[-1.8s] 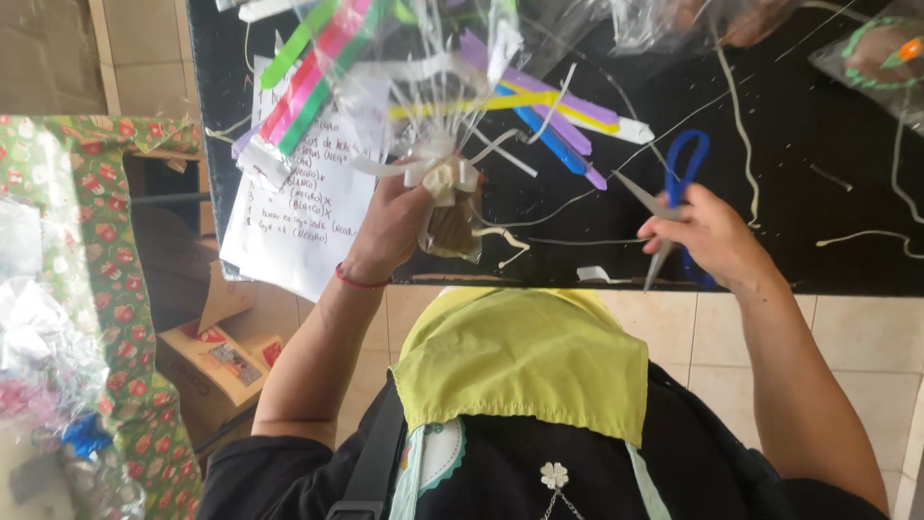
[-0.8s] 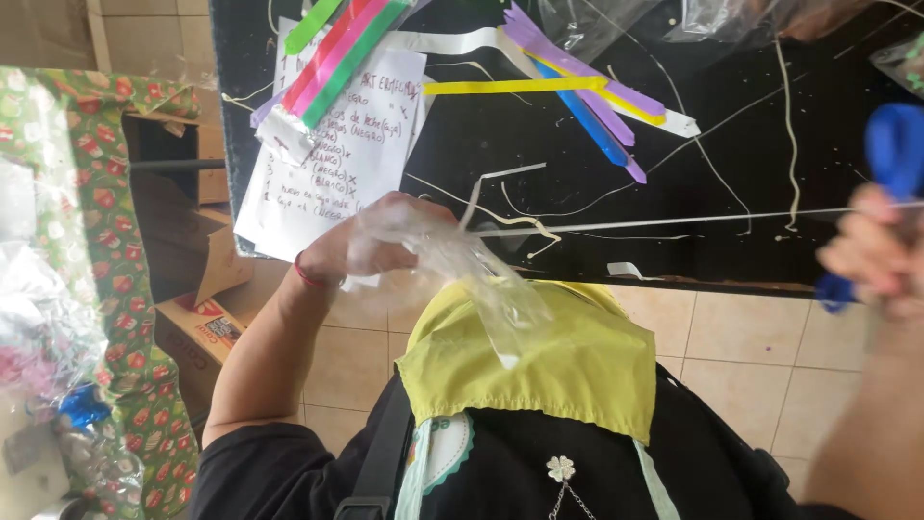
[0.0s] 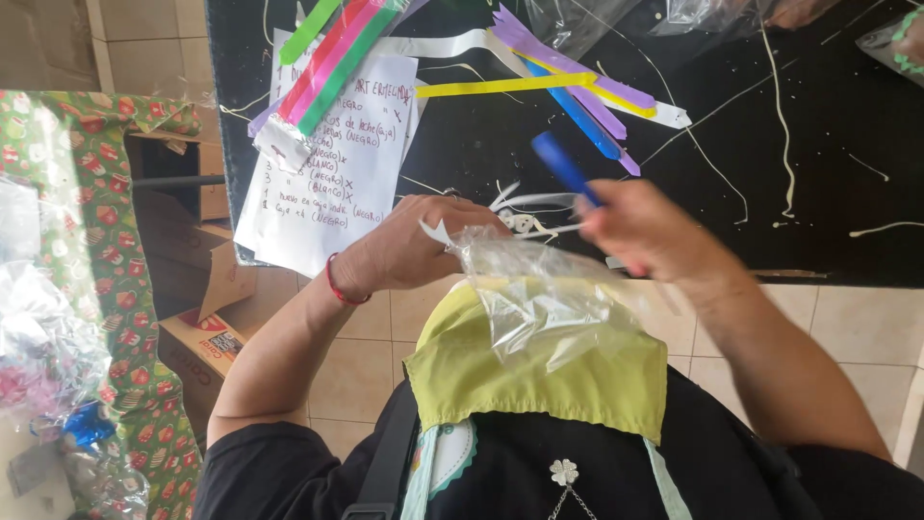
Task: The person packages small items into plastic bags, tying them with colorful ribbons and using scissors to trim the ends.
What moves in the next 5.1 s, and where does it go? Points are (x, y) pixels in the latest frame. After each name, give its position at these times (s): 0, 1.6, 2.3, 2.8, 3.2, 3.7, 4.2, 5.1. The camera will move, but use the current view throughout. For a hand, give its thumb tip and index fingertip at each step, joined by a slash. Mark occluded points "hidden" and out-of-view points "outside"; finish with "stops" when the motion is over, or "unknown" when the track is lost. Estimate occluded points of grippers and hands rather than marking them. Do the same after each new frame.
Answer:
blue-handled scissors: (585, 191) (721, 165) stops
cellophane treat bag with white bow: (505, 274) outside outside hidden hidden hidden hidden hidden
clear plastic ribbon packet: (329, 72) (329, 72) (329, 72) (329, 72) outside outside (436, 40) (374, 209)
left hand: (493, 252)/(500, 243) outside outside (196, 100)/(216, 86) (306, 80)/(288, 60) (328, 46)/(308, 19) (357, 49)/outside (269, 110)/(293, 154)
right hand: (587, 226)/(596, 235) outside outside unknown

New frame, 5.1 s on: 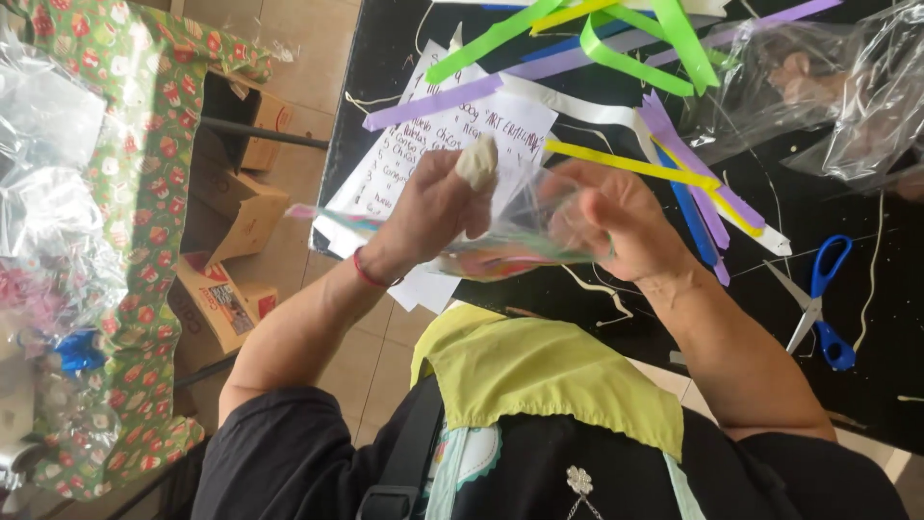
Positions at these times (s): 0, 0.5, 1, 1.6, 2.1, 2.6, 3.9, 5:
clear plastic ribbon packet: (484, 248) (395, 222) (433, 234) (490, 216) (471, 228) (472, 232) (398, 265) hidden
bunch of multicolored ribbon strips: hidden hidden hidden hidden (450, 233) (464, 225) (494, 127) (591, 15)
left hand: (480, 165)/(480, 207) (514, 289)/(518, 265) (474, 202)/(500, 194) (504, 173)/(500, 183) (473, 165)/(463, 200) (484, 162)/(479, 188) (412, 204)/(432, 243) outside
right hand: (584, 209)/(550, 209) (532, 242)/(542, 227) (506, 257)/(529, 244) (470, 236)/(497, 232) (469, 280)/(500, 277) (479, 218)/(483, 214) (529, 63)/(540, 63) (626, 20)/(610, 14)

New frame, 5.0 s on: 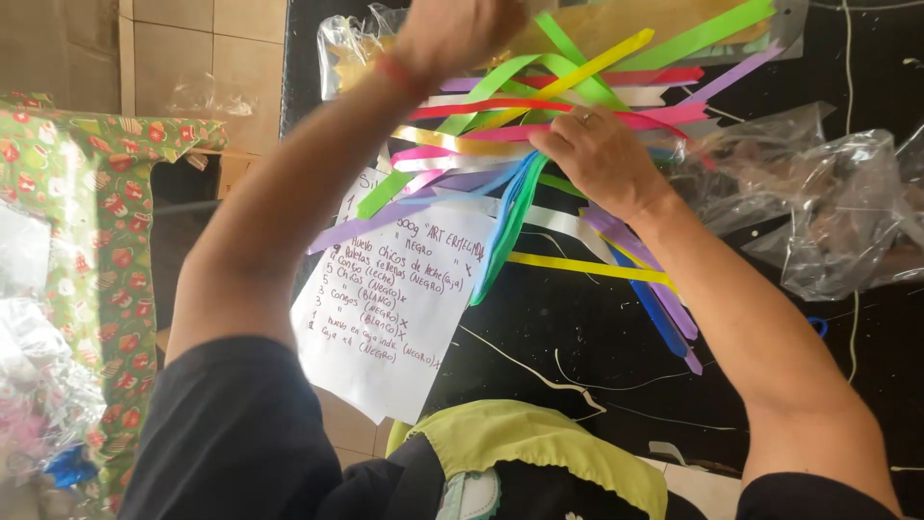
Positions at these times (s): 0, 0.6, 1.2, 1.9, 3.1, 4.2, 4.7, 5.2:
bunch of multicolored ribbon strips: (520, 144) (508, 111) stops
green pull-bow ribbon: (517, 217) (513, 164) (529, 241) (588, 332) (632, 408) (553, 376) (571, 387) (575, 375)
left hand: (511, 13)/(517, 18) (526, 178)/(503, 82) (426, 313)/(422, 342) (599, 500)/(597, 463) outside outside/(608, 505) (605, 467)/(611, 450) (583, 426)/(589, 423)
right hand: (560, 135)/(541, 136) (527, 107)/(528, 110) (622, 297)/(602, 274) (625, 425)/(632, 425) outside/(735, 492) outside (608, 436)/(603, 442) (628, 417)/(617, 416)

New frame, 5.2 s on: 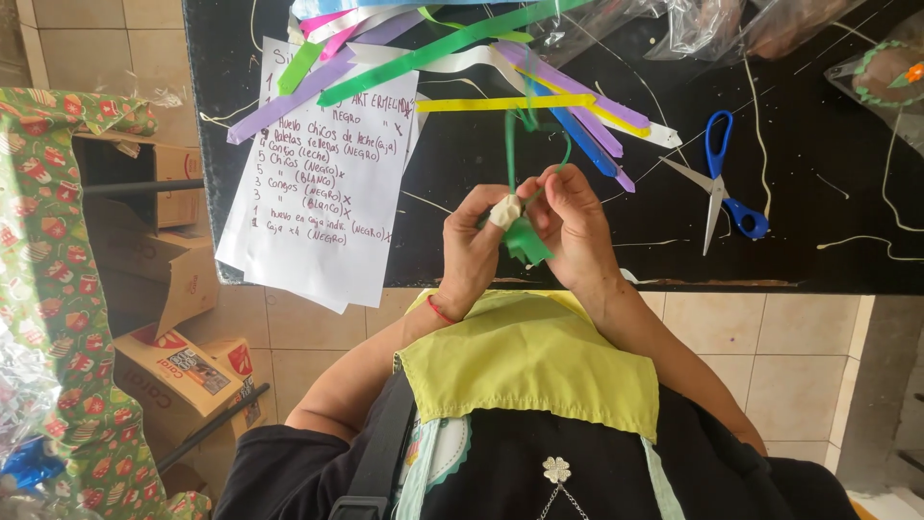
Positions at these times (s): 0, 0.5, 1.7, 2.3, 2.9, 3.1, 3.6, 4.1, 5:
green pull-bow ribbon: (525, 235) (515, 246) (527, 233) (541, 235) (502, 207) (551, 197) stops
clear bag with brown chocolate: (783, 26) (783, 26) (783, 26) (783, 26) (783, 26) (783, 26) outside (865, 28) (468, 158)
left hand: (513, 204)/(519, 203) (511, 226)/(518, 227) (544, 254)/(538, 237) (428, 143)/(471, 197) (320, 80)/(309, 113) (359, 50)/(374, 90) (684, 115)/(707, 99) (689, 126)/(690, 118) (456, 192)/(462, 193)
right hand: (549, 177)/(541, 184) (523, 232)/(520, 232) (549, 215)/(545, 231) (577, 221)/(567, 225) (570, 214)/(593, 240) (595, 193)/(598, 196) (806, 3)/outside outside (443, 200)/(469, 178)

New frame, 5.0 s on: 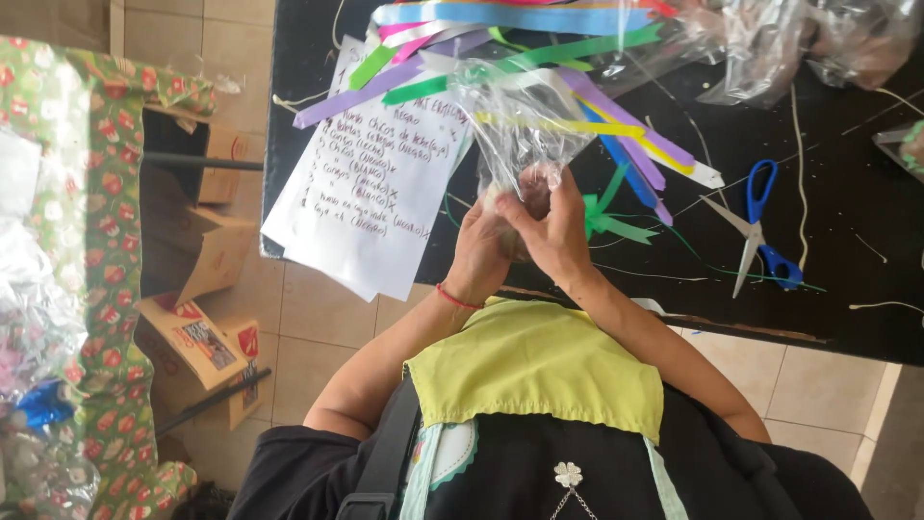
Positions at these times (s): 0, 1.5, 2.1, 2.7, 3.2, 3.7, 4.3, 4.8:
clear bag with brown chocolate: (525, 166) (482, 181) (496, 192) (496, 199) (485, 206) (481, 217) stops
left hand: (513, 194)/(518, 196) (482, 209)/(487, 199) (490, 218)/(483, 204) (485, 215)/(483, 216) (477, 237)/(481, 207) (465, 225)/(456, 238) (459, 232)/(466, 230) (470, 229)/(473, 227)
right hand: (501, 199)/(528, 182) (478, 190)/(483, 191) (514, 167)/(511, 180) (507, 185)/(510, 190) (488, 195)/(499, 198) (474, 215)/(481, 212) (460, 220)/(466, 213) (472, 200)/(474, 176)

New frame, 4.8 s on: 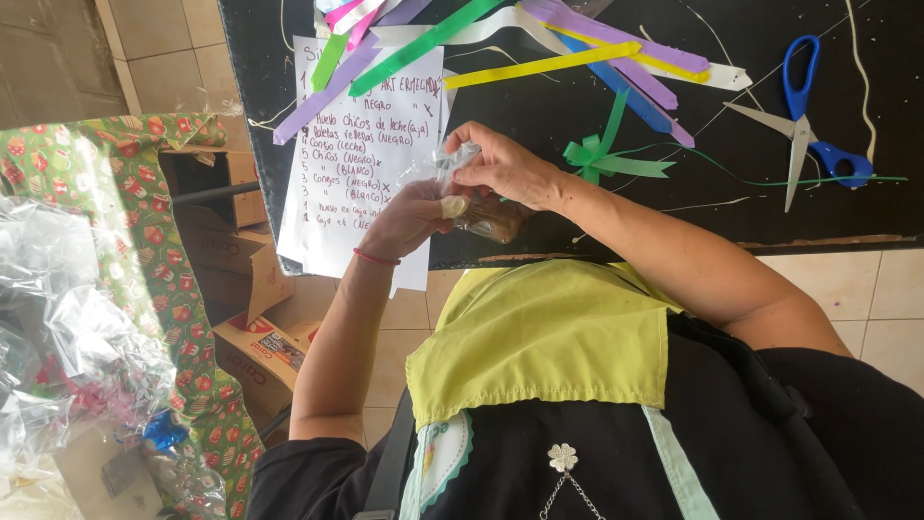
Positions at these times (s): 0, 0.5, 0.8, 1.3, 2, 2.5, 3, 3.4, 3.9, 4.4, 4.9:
green pull-bow ribbon: (595, 157) (595, 157) (595, 157) (595, 157) (595, 157) (586, 162) (547, 214) (537, 228) (533, 210) (541, 216) (524, 219)
clear bag with brown chocolate: (469, 195) (465, 182) (481, 172) (484, 175) (475, 207) (519, 193) (514, 169) (524, 162) (526, 160) stops
left hand: (463, 205)/(467, 202) (466, 185)/(464, 185) (463, 186)/(460, 162) (479, 204)/(476, 203) (478, 220)/(475, 214) (525, 214)/(530, 219) (521, 191)/(523, 193) (534, 179)/(543, 179) (544, 175)/(555, 173) (547, 184)/(554, 196) (528, 190)/(525, 198)
right hand: (453, 178)/(449, 151) (475, 202)/(482, 150) (471, 184)/(481, 175) (476, 189)/(482, 175) (615, 119)/(595, 110) (604, 163)/(609, 158) (647, 155)/(634, 156) (565, 204)/(556, 203) (555, 196)/(554, 195) (570, 173)/(584, 182) (559, 176)/(558, 165)

